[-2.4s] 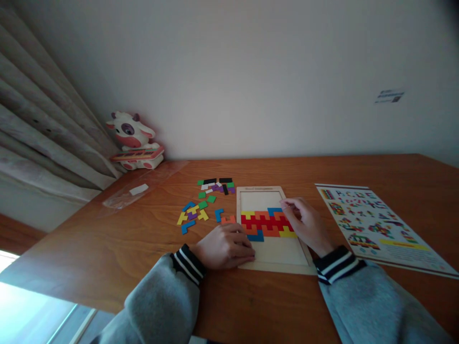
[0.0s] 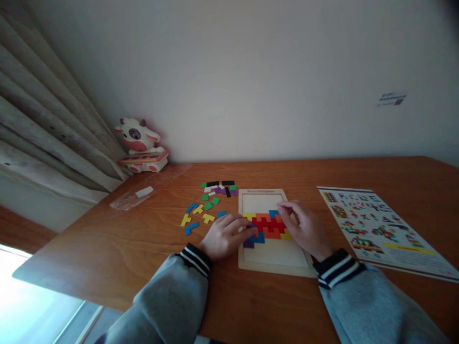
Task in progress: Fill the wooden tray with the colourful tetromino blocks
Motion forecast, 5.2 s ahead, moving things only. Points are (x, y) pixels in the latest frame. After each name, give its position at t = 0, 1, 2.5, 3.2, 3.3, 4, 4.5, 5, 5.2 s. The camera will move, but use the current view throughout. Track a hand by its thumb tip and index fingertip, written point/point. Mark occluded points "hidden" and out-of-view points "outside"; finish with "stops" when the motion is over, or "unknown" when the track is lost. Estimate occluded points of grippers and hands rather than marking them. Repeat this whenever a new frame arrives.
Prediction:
purple block: hidden (290, 199) (281, 208) stops
left hand: (245, 232)/(256, 228) (255, 213)/(256, 208) (252, 213)/(255, 213) (252, 213)/(255, 213) (253, 213)/(256, 213) (243, 211)/(246, 206) (253, 233)/(242, 211) (234, 211)/(225, 196) (229, 211)/(215, 194)
right hand: (281, 211)/(278, 207) (288, 205)/(293, 208) (284, 205)/(280, 205) (282, 208)/(282, 208) (282, 208)/(282, 208) (282, 205)/(286, 193) (286, 206)/(300, 192) (284, 206)/(296, 183) (284, 207)/(299, 180)

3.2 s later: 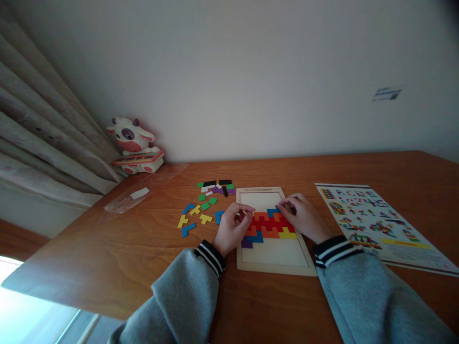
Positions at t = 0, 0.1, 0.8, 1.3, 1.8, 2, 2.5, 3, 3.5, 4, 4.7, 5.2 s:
black bar block: (225, 183) (225, 183) (225, 183) (225, 183) (225, 183) (225, 183) (225, 183) (225, 183) (225, 186) (224, 189) (223, 203) (224, 202)
green square block: (230, 186) (230, 186) (230, 186) (230, 186) (230, 186) (230, 186) (230, 186) (230, 186) (230, 186) (227, 192) (226, 209) (227, 209)
blue L-shaped block: (218, 216) (218, 216) (218, 216) (218, 216) (218, 216) (218, 216) (218, 216) (218, 216) (218, 216) (217, 225) stops
left hand: (250, 213)/(253, 212) (250, 213)/(253, 212) (241, 211)/(243, 206) (250, 233)/(240, 210) (232, 211)/(222, 196) (227, 211)/(212, 194) (221, 198)/(213, 184) (222, 207)/(217, 194) (228, 191)/(226, 183) (228, 199)/(228, 192) (222, 206)/(226, 200) (223, 205)/(225, 199)
right hand: (280, 206)/(280, 207) (279, 206)/(279, 206) (280, 203)/(284, 191) (284, 204)/(298, 189) (282, 204)/(293, 180) (282, 205)/(297, 178) (281, 204)/(292, 180) (281, 205)/(291, 181) (281, 202)/(290, 183) stops

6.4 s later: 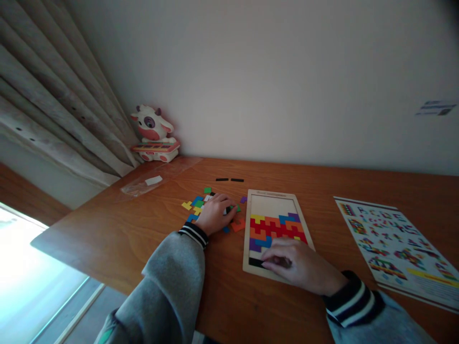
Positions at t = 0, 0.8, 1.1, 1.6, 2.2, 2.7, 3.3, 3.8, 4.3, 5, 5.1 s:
black bar block: (237, 180) (237, 180) (237, 180) (237, 180) (241, 180) (242, 189) (249, 197) (301, 261) (295, 248) (292, 249) (290, 249)
left hand: (236, 207)/(235, 208) (243, 215)/(247, 206) (236, 193)/(235, 186) (239, 192)/(237, 185) (240, 191)/(243, 183) (238, 191)/(241, 189) (244, 201)/(251, 198) (290, 267)/(300, 266) (293, 270)/(297, 260) (267, 258)/(291, 257) (268, 261)/(290, 261)
right hand: (266, 264)/(264, 264) (271, 245)/(266, 244) (294, 223)/(291, 219) (297, 218)/(295, 217) (294, 219)/(291, 218) (308, 213)/(305, 214) (304, 216)/(300, 215) (302, 216)/(298, 214) (302, 217)/(298, 215) (291, 224)/(283, 215) (291, 224)/(283, 215)

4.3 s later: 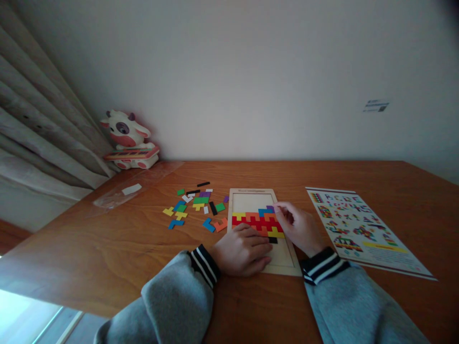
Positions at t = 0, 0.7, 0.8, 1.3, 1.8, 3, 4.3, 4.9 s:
left hand: (270, 260)/(274, 250) (247, 253)/(268, 248) (248, 256)/(267, 253) (245, 238)/(260, 230) (248, 247)/(265, 242) (201, 205)/(207, 200) (204, 221)/(211, 219) (205, 208)/(210, 204)
right hand: (276, 210)/(274, 209) (268, 218)/(261, 210) (268, 218)/(261, 210) (269, 218)/(260, 212) (271, 214)/(264, 209) (272, 215)/(265, 209) stops

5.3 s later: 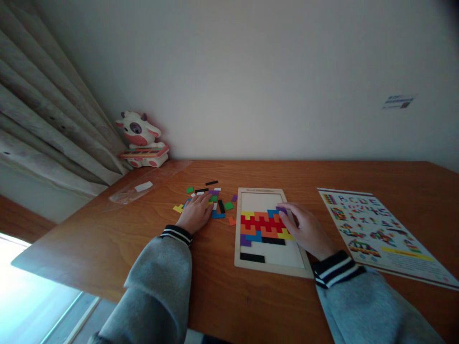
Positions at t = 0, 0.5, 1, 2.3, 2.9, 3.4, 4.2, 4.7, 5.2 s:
green square block: (229, 205) (229, 205) (232, 206) (290, 247) (290, 248) (292, 247) (292, 247) (292, 247) (295, 253)
left hand: (213, 204)/(215, 195) (233, 211)/(233, 202) (232, 209)/(232, 204) (259, 231)/(261, 232) (259, 233)/(260, 235) (254, 223)/(259, 218) (254, 225)/(258, 223) (255, 228)/(259, 225) (254, 229)/(260, 226)
right hand: (282, 214)/(277, 208) (282, 214)/(277, 207) (282, 213)/(278, 206) (304, 254)/(294, 250) (304, 260)/(291, 252) (299, 254)/(290, 236) (293, 232)/(283, 217) (286, 228)/(276, 217) (287, 229)/(277, 221)

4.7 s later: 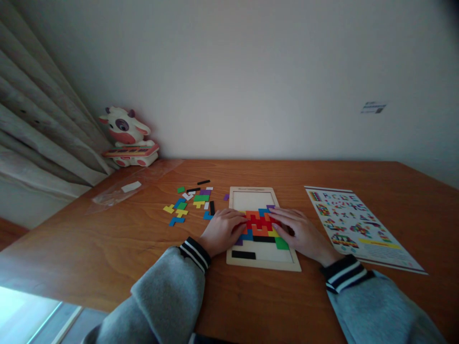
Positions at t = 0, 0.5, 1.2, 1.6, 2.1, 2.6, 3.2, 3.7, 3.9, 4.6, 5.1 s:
blue L-shaped block: (208, 217) (208, 217) (208, 217) (208, 217) (208, 217) (208, 217) (209, 214) (212, 218) (208, 217) (281, 262) (288, 259)
left hand: (246, 226)/(250, 223) (245, 227)/(251, 224) (248, 233)/(255, 231) (249, 233)/(255, 232) (249, 233)/(255, 232) (248, 233)/(254, 231) (218, 213)/(222, 209) (205, 221)/(211, 214) (204, 219)/(211, 216) (276, 270)/(277, 261) (288, 292)/(282, 260)
right hand: (276, 225)/(266, 215) (276, 226)/(267, 218) (275, 229)/(267, 219) (274, 230)/(268, 219) (276, 227)/(269, 217) (279, 206)/(277, 204) (284, 207)/(282, 204) stops

